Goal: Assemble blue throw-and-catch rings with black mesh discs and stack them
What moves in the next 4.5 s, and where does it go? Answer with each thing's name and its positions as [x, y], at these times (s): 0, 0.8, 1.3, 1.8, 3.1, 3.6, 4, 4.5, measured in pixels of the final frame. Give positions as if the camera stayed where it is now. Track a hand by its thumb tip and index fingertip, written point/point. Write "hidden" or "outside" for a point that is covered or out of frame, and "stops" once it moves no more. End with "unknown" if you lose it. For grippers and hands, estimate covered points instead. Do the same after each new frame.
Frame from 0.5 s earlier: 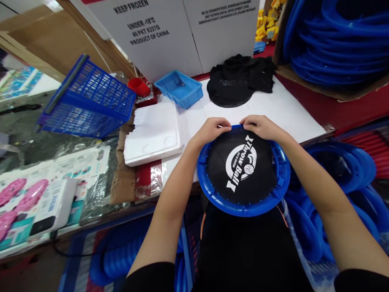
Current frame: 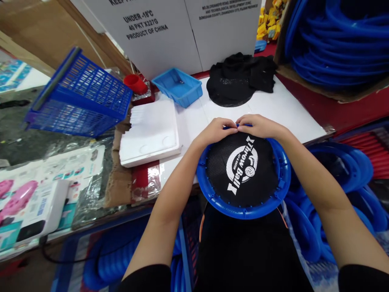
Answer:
blue ring with black Throw Ball mesh: [244, 172] [242, 171] [238, 162] [240, 166] [243, 167] stops
left hand: [237, 129]/[237, 130] [236, 132]/[236, 130] [225, 130]/[220, 130] [233, 138]/[230, 135] [229, 126]/[229, 129] [226, 127]/[229, 130] [227, 127]/[229, 130] [238, 140]/[239, 135]
right hand: [239, 128]/[238, 131] [246, 124]/[247, 124] [257, 145]/[256, 142] [253, 132]/[255, 133] [251, 129]/[252, 130] [250, 125]/[250, 127] [250, 125]/[250, 128] [244, 139]/[237, 137]

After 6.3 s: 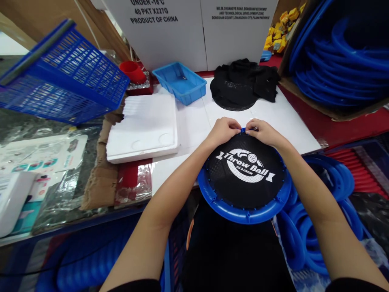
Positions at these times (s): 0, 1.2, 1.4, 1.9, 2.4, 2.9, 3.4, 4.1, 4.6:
blue ring with black Throw Ball mesh: [244, 174] [239, 158] [236, 156] [243, 154] [233, 157] [240, 158] [251, 151] [248, 149] [251, 157]
smooth blue cover ring: hidden hidden hidden hidden hidden outside [251, 150] [248, 141] [252, 145]
left hand: [239, 131]/[242, 130] [242, 136]/[243, 126] [254, 162]/[256, 142] [259, 167]/[260, 154] [231, 194]/[235, 183] [242, 189]/[237, 177] [261, 198]/[254, 179] [269, 183]/[249, 161] [278, 189]/[256, 165]
right hand: [248, 133]/[246, 134] [284, 182]/[288, 164] [283, 186]/[282, 178] [280, 173]/[278, 168] [371, 79]/[378, 67] outside [294, 168]/[289, 167] [296, 177]/[283, 157] [301, 178]/[287, 165]

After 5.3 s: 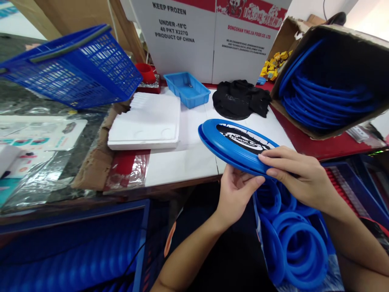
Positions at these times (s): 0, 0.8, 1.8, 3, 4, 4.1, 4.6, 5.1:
left hand: [265, 176]/[251, 160] [266, 180]/[252, 161] [271, 183]/[255, 164] [270, 182]/[256, 162] [264, 171]/[254, 156] [267, 169]/[255, 153] [267, 170]/[255, 153] [265, 170]/[259, 156]
right hand: [268, 169]/[256, 158] [270, 171]/[257, 158] [275, 175]/[264, 162] [273, 174]/[262, 162] [270, 168]/[256, 157] [270, 166]/[257, 155] [275, 169]/[262, 158] [275, 168]/[260, 157]

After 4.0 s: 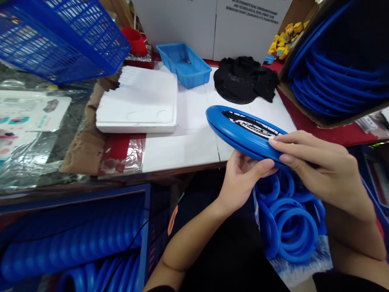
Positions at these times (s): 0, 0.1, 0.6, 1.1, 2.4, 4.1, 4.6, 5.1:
blue ring with black Throw Ball mesh: [249, 139] [251, 138] [254, 139] [256, 135] [245, 148] [240, 132] [240, 133] [234, 151]
smooth blue cover ring: [249, 133] [251, 133] [254, 134] [257, 130] [245, 148] [240, 132] [240, 132] [234, 151]
left hand: [275, 160]/[261, 143] [280, 158]/[263, 139] [280, 159]/[264, 140] [277, 159]/[268, 144] [242, 175]/[236, 174] unknown
right hand: [281, 157]/[267, 144] [283, 154]/[270, 141] [288, 158]/[275, 145] [287, 157]/[272, 143] [251, 189]/[248, 178] [242, 182]/[245, 171] [270, 170]/[263, 163] [272, 170]/[266, 164]

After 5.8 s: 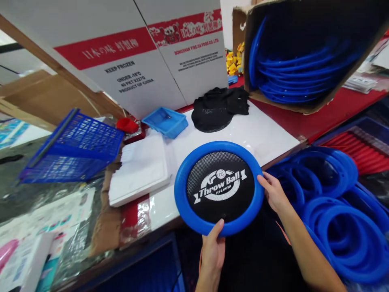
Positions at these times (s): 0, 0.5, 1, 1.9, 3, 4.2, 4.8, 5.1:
blue ring with black Throw Ball mesh: [219, 187] [226, 187] [227, 166] [220, 160] [229, 201] [238, 160] [213, 143] [214, 165]
smooth blue cover ring: [219, 187] [226, 187] [227, 166] [217, 144] [228, 191] [236, 149] [211, 129] [212, 153]
left hand: [222, 219]/[211, 208] [212, 215]/[207, 203] [220, 201]/[228, 185] [199, 167]/[196, 133] [204, 215]/[205, 189] [190, 180]/[187, 154] [167, 162]/[162, 138] [177, 189]/[177, 152]
right hand: [257, 175]/[253, 174] [261, 179]/[257, 177] [263, 155]/[257, 156] [235, 158]/[230, 134] [258, 204]/[247, 182] [270, 161]/[257, 130] [248, 128]/[240, 112] [255, 161]/[244, 136]

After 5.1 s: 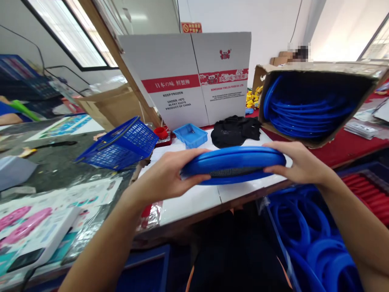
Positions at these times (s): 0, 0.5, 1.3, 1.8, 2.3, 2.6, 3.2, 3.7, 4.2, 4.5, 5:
blue ring with black Throw Ball mesh: [234, 167] [241, 197] [241, 204] [242, 196] [244, 189] [247, 200] [243, 186] [238, 172] [244, 182] [237, 174] [239, 177]
smooth blue cover ring: [234, 158] [241, 188] [241, 196] [242, 191] [244, 181] [247, 192] [243, 179] [238, 166] [244, 174] [237, 167] [239, 171]
left hand: [207, 178]/[212, 154] [201, 199]/[214, 186] [216, 204]/[229, 197] [209, 197]/[219, 187] [215, 200]/[230, 179] [228, 208]/[232, 189] [229, 194]/[233, 178] [204, 173]/[208, 156] [229, 186]/[234, 172] [218, 180]/[221, 163] [222, 188]/[228, 165]
right hand: [263, 170]/[257, 151] [270, 200]/[265, 189] [264, 218]/[257, 203] [266, 203]/[256, 186] [268, 192]/[260, 177] [265, 201]/[258, 187] [257, 187]/[256, 183] [266, 180]/[260, 168] [258, 183]/[252, 175] [255, 179]/[249, 165] [260, 178]/[255, 164]

